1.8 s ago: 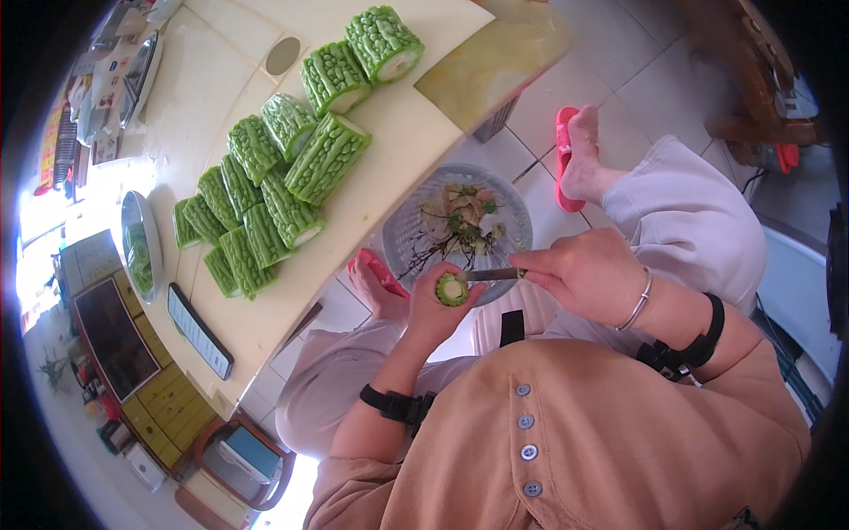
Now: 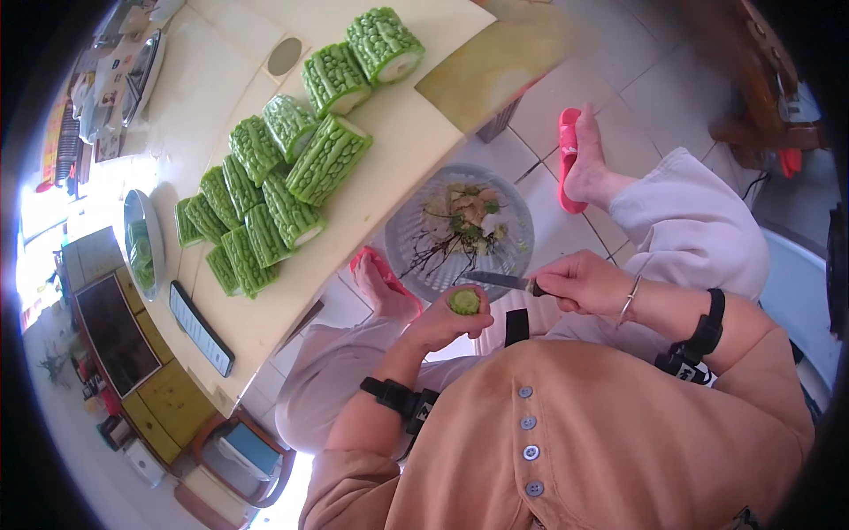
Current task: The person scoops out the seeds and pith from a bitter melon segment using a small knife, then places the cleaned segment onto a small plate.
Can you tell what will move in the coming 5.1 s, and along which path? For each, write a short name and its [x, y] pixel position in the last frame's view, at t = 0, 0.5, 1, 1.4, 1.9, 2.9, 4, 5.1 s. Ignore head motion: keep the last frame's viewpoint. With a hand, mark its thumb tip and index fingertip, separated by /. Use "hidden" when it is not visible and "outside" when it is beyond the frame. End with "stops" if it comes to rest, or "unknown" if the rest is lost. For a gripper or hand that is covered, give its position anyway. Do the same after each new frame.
tapered bitter melon segment: [464, 302] [459, 278] [451, 302] [452, 302] [468, 328] [459, 306] [449, 294] [460, 293]
small knife: [515, 282] [540, 257] [511, 283] [488, 298] [483, 320] [483, 306] [481, 292] [488, 293]
left hand: [492, 324]/[487, 306] [485, 293]/[476, 270] [486, 306]/[467, 290] [484, 309]/[465, 291] [488, 339]/[480, 319] [484, 315]/[469, 299] [459, 288]/[446, 281] [465, 292]/[458, 282]
right hand: [540, 288]/[529, 295] [564, 267]/[560, 256] [549, 284]/[532, 266] [541, 304]/[517, 289] [506, 322]/[515, 308] [526, 318]/[526, 306] [498, 294]/[499, 291] [506, 295]/[509, 296]

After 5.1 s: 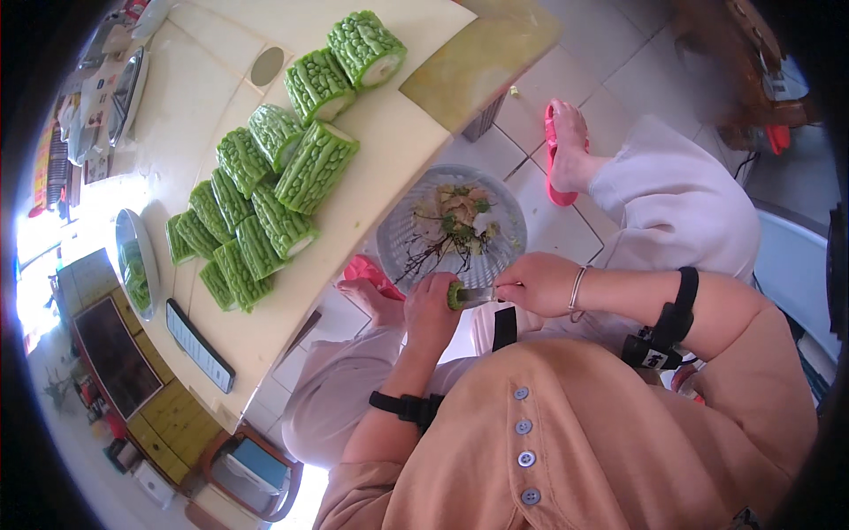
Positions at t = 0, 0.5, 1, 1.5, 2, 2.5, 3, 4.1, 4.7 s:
tapered bitter melon segment: [455, 294] [436, 281] [447, 287] [456, 287] [453, 284] [451, 287] [458, 308] [434, 278] [450, 278]
small knife: [483, 293] [478, 291] [482, 280] [491, 293] [495, 282] [500, 276] [492, 298] [482, 257] [472, 273]
left hand: [460, 293]/[452, 284] [453, 286]/[437, 276] [463, 287]/[447, 276] [470, 293]/[456, 280] [474, 291]/[463, 283] [476, 299]/[467, 284] [469, 327]/[471, 308] [435, 288]/[436, 271] [448, 286]/[449, 266]
right hand: [501, 293]/[504, 294] [495, 288]/[497, 305] [506, 286]/[506, 278] [504, 289]/[507, 303] [515, 282]/[512, 295] [530, 264]/[513, 253] [526, 300]/[513, 288] [521, 268]/[516, 262] [507, 278]/[493, 269]

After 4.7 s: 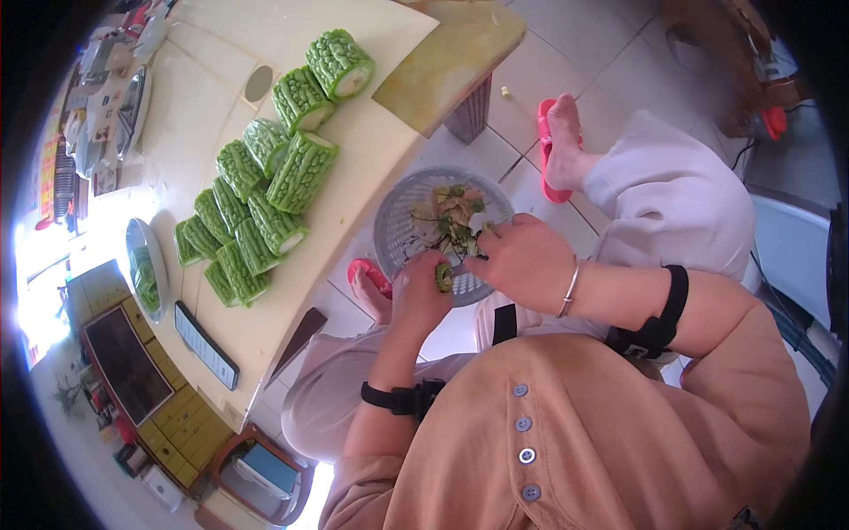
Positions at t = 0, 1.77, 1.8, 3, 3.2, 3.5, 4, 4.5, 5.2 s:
tapered bitter melon segment: [444, 277] [409, 291] [404, 294] [445, 289] [449, 291] [442, 292] [428, 280] [410, 283] [415, 284]
small knife: [462, 270] [525, 230] [527, 227] [474, 309] [475, 310] [478, 315] [463, 299] stops
left hand: [443, 285]/[443, 265] [400, 275]/[410, 265] [391, 276]/[405, 267] [422, 268]/[428, 273] [434, 270]/[435, 277] [426, 272]/[428, 277] [405, 271]/[410, 263] [406, 274]/[391, 264] [407, 268]/[404, 269]
right hand: [496, 273]/[482, 265] [542, 228]/[548, 226] [549, 224]/[555, 221] [541, 313]/[498, 306] [536, 312]/[495, 309] [516, 320]/[490, 309] [513, 309]/[478, 300] [501, 316]/[477, 298] [496, 311]/[473, 291]

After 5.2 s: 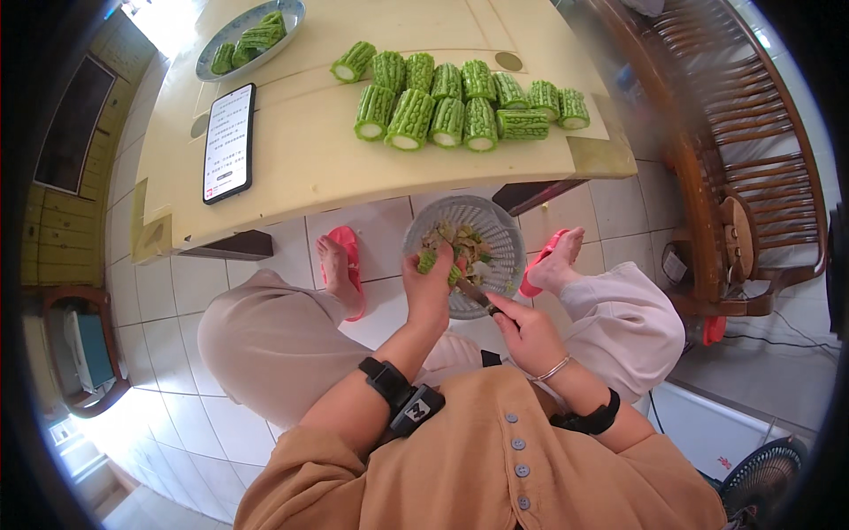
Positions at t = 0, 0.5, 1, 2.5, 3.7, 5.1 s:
tapered bitter melon segment: [435, 265] [446, 257] stops
small knife: [479, 297] [485, 296] [503, 287] [488, 287] [492, 279] [480, 292]
left hand: [447, 247]/[432, 249] [459, 245]/[439, 242] [441, 232]/[451, 242] [454, 230]/[457, 236] [450, 232]/[454, 242] [444, 230]/[446, 237]
right hand: [497, 319]/[489, 294] [497, 315]/[490, 296] [527, 315]/[516, 288] [505, 308]/[494, 284] [519, 312]/[506, 283] [491, 311]/[483, 292]

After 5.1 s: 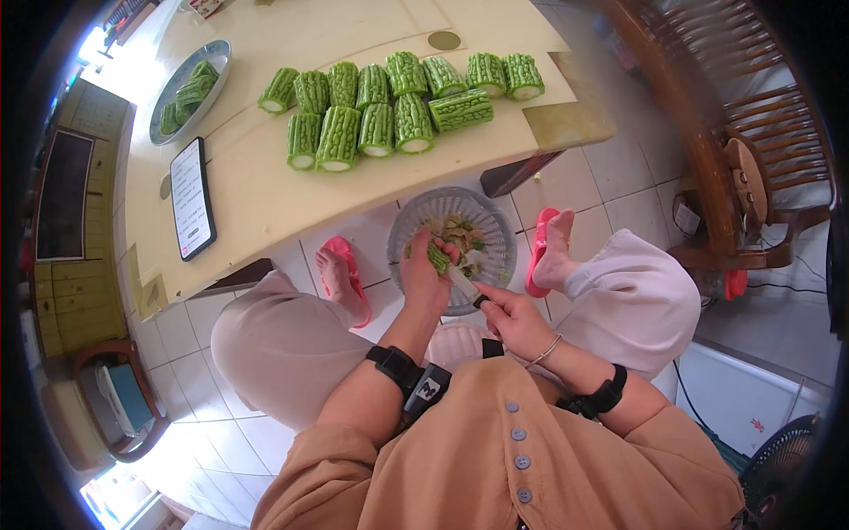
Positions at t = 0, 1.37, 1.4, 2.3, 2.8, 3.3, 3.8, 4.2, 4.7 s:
tapered bitter melon segment: [436, 257] [450, 261] [450, 262] [441, 260] [438, 254] [444, 262] [439, 257] [441, 261] [451, 245]
small knife: [468, 289] [482, 278] [478, 279] [470, 287] [489, 285] [475, 293] [477, 286] [480, 288] [490, 268]
left hand: [423, 230]/[427, 236] [442, 233]/[440, 238] [442, 234]/[439, 239] [432, 233]/[432, 240] [435, 227]/[437, 235] [435, 232]/[436, 238] [437, 227]/[435, 234] [445, 230]/[444, 239] [441, 218]/[446, 227]
right hand: [482, 307]/[472, 287] [509, 303]/[494, 275] [506, 306]/[491, 279] [485, 305]/[472, 288] [505, 303]/[489, 277] [489, 308]/[478, 288] [495, 308]/[484, 287] [506, 310]/[491, 286] [521, 300]/[508, 274]

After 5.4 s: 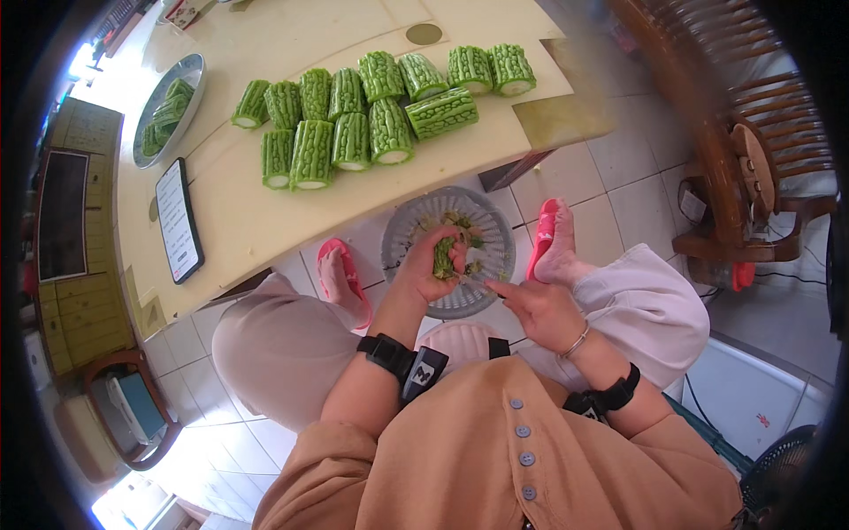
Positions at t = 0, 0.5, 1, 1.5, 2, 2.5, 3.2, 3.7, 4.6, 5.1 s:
tapered bitter melon segment: [444, 258] [444, 245] [432, 231] [439, 254] [440, 274] [429, 273] [439, 279] [438, 263] stops
small knife: [482, 282] [486, 279] [536, 288] [490, 256] [465, 265] [463, 266] [470, 272] [463, 259] [487, 249] [533, 258]
left hand: [453, 226]/[451, 235] [451, 218]/[452, 228] [452, 236]/[444, 219] [453, 265]/[448, 236] [458, 284]/[452, 262] [437, 286]/[442, 266] [453, 294]/[453, 275] [456, 270]/[450, 257] [447, 276]/[433, 260] [457, 278]/[453, 258]
right hand: [511, 306]/[493, 283] [522, 300]/[502, 283] [569, 295]/[557, 285] [544, 280]/[521, 253] [494, 294]/[489, 281] [499, 293]/[497, 286] [502, 296]/[500, 293] [483, 299]/[480, 295] [508, 269]/[503, 257] [559, 269]/[562, 264]

